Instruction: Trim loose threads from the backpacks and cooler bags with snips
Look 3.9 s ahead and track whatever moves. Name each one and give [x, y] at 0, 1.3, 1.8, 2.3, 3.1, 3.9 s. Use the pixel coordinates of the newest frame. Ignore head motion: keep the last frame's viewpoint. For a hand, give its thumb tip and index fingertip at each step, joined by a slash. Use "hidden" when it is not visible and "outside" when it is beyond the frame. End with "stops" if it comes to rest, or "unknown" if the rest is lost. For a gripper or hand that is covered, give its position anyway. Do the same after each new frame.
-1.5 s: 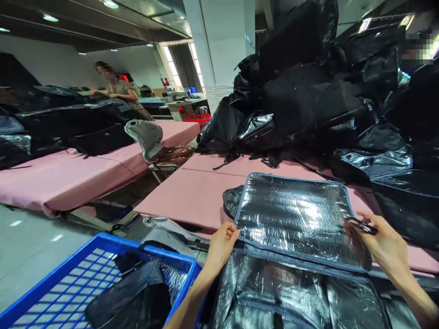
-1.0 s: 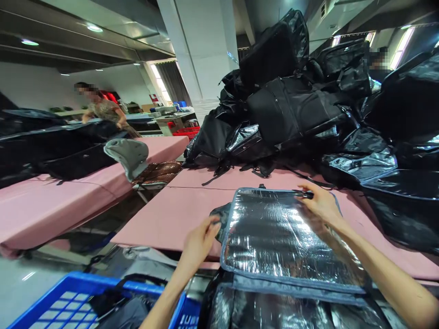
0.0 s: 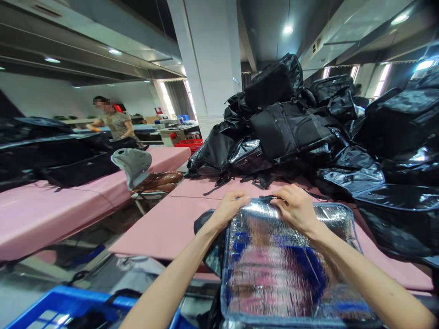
camouflage cooler backpack with foil lining: [288, 283] [285, 291] [285, 292] [296, 298] outside outside
black thread snips: [277, 199] [271, 202] [272, 202] [289, 214] [375, 294] [326, 323]
left hand: [253, 198]/[246, 207] [249, 202]/[242, 210] [249, 203]/[243, 210] [258, 220]/[260, 219] outside outside
right hand: [273, 199]/[272, 199] [268, 203]/[268, 204] [268, 204]/[267, 204] [289, 218]/[282, 215] [369, 280]/[359, 278] [324, 328]/[320, 321]

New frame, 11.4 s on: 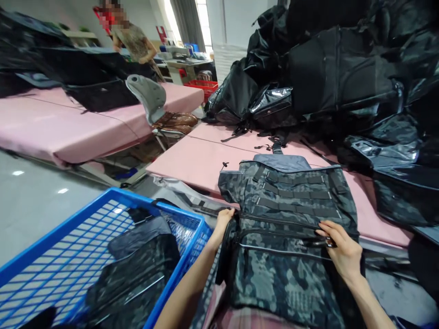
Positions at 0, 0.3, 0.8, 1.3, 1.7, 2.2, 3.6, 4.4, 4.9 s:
camouflage cooler backpack with foil lining: [285, 242] [292, 241] [287, 221] [288, 215] [289, 215] [289, 216] [291, 220] [291, 219] [288, 217]
black thread snips: [324, 241] [388, 238] [375, 209] [360, 193] [359, 190] [355, 191] [355, 197] [374, 195] [376, 188]
left hand: [238, 205]/[235, 212] [229, 187]/[227, 180] [340, 195]/[337, 191] [344, 195]/[341, 191] [343, 195]/[342, 191] [342, 196]/[341, 193] [339, 196]/[340, 192] [338, 195]/[339, 193] [335, 192]/[337, 192]
right hand: [324, 233]/[319, 228] [370, 225]/[368, 225] [363, 204]/[367, 198] [365, 195]/[363, 193] [363, 190]/[360, 188] [358, 192]/[355, 191] [359, 199]/[356, 197] [370, 194]/[366, 194] [364, 187]/[360, 192]

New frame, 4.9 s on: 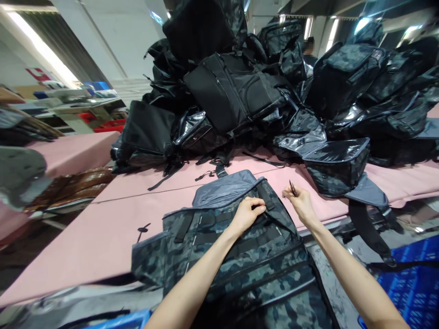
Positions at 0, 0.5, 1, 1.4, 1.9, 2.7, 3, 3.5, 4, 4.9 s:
black thread snips: [293, 189] [289, 200] [287, 213] [280, 198] [276, 188] [313, 185] [288, 200] [309, 190] [297, 192] [283, 206]
left hand: [264, 209]/[266, 208] [268, 203]/[272, 193] [265, 199]/[269, 202] [267, 198]/[270, 201] [265, 193]/[266, 199] [265, 201]/[264, 198] [267, 206]/[267, 204] stops
right hand: [284, 192]/[284, 198] [280, 201]/[283, 208] [277, 216]/[278, 209] [273, 195]/[274, 200] [271, 185]/[271, 186] [299, 182]/[297, 190] [277, 201]/[276, 192] [304, 189]/[312, 180] [285, 192]/[284, 197] [282, 205]/[282, 202]

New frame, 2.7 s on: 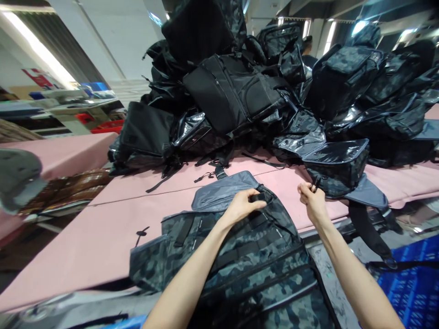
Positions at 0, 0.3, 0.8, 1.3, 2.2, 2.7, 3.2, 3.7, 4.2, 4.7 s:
black thread snips: [313, 187] [289, 202] [310, 192] [298, 194] [284, 209] [285, 209] [285, 210] [285, 210] [285, 210] [288, 204]
left hand: [266, 203]/[264, 200] [267, 209]/[267, 207] stops
right hand: [300, 184]/[298, 192] [278, 203]/[276, 194] [305, 191]/[312, 182] [285, 194]/[285, 199] [282, 208]/[283, 204] [285, 210]/[284, 207] [284, 210]/[285, 208] [286, 211]/[287, 207] [286, 211]/[287, 207] [286, 205]/[284, 202]

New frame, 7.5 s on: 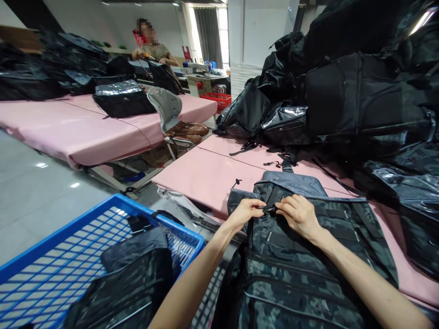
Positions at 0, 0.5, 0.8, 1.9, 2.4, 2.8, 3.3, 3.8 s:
black thread snips: [273, 209] [273, 211] [272, 211] [265, 217] [304, 189] [293, 197] [301, 199] [293, 199]
left hand: [265, 216]/[267, 208] [266, 216]/[267, 209] [265, 216]/[266, 208] [266, 213]/[266, 208] [275, 199]/[281, 189] [283, 198]/[282, 198] [278, 196]/[279, 196] [277, 195]/[276, 196]
right hand: [279, 210]/[277, 208] [279, 211]/[278, 209] [280, 210]/[279, 208] [272, 213]/[266, 209] [290, 193]/[291, 197] [288, 197]/[285, 194] [291, 199]/[293, 192] [291, 196]/[290, 195]

